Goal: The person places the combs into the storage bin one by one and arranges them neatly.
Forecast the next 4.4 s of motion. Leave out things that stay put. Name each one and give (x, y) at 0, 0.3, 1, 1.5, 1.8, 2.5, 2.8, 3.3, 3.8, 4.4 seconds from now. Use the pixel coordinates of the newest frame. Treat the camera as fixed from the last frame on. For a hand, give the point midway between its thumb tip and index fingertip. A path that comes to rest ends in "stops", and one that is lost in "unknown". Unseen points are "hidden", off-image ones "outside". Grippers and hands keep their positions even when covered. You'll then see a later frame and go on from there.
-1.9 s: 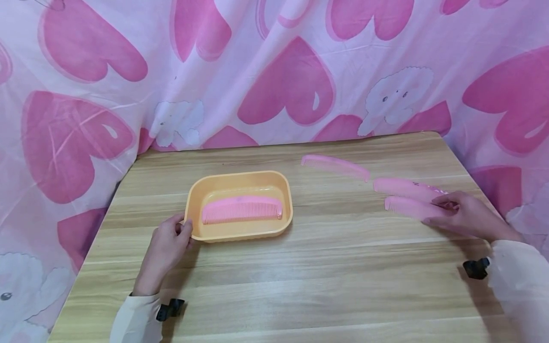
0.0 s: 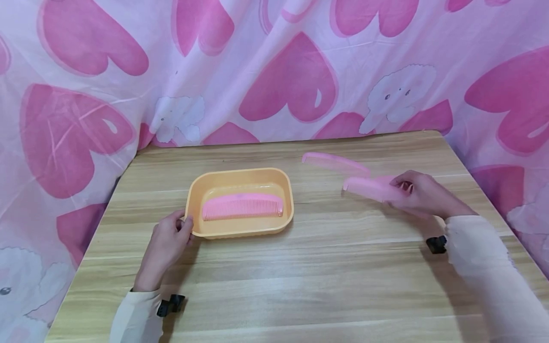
plain pink comb: (377, 191) (354, 185) (306, 173) (266, 178) (249, 185) (242, 200) stops
right hand: (393, 196) (367, 187) (319, 175) (279, 180) (260, 187) (247, 203) (248, 208) (246, 205) (256, 190) (307, 173)

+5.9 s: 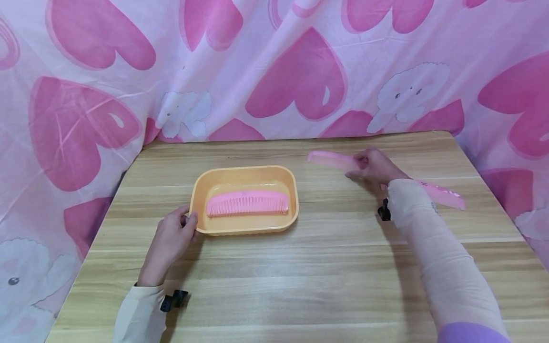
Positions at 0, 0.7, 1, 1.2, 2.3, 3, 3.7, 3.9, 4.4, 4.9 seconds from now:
plain pink comb: (341, 162) (341, 163) (341, 164) (341, 164) (338, 169) (334, 165) (303, 157) (290, 157) (260, 172) (244, 186)
right hand: (352, 166) (352, 171) (353, 172) (353, 173) (352, 175) (349, 171) (323, 164) (312, 165) (282, 176) (263, 189)

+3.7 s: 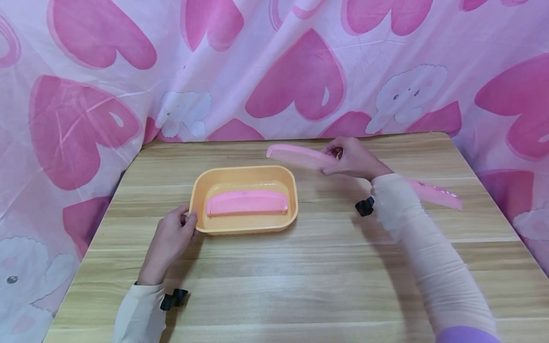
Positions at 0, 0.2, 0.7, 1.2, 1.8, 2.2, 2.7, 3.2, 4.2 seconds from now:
plain pink comb: (303, 157) (290, 157) (260, 171) (244, 185) (245, 197) stops
right hand: (322, 164) (311, 165) (282, 175) (263, 189) (260, 196) (260, 199) (260, 199) (264, 194) (339, 166)

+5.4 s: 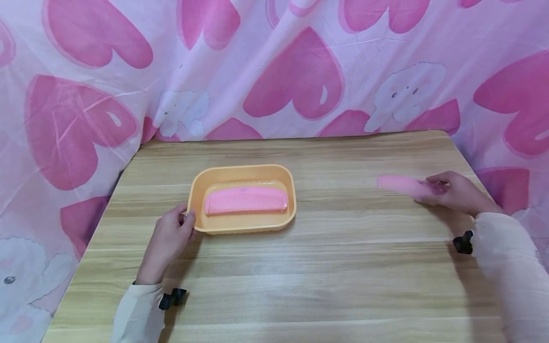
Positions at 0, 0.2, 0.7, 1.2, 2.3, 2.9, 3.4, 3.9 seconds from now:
pink comb with flower print: (419, 189) (419, 189) (417, 189) (411, 190) (347, 170) (289, 172) (251, 181) (243, 194)
right hand: (425, 191) (427, 193) (427, 195) (422, 198) (362, 176) (306, 177) (267, 185) (257, 196)

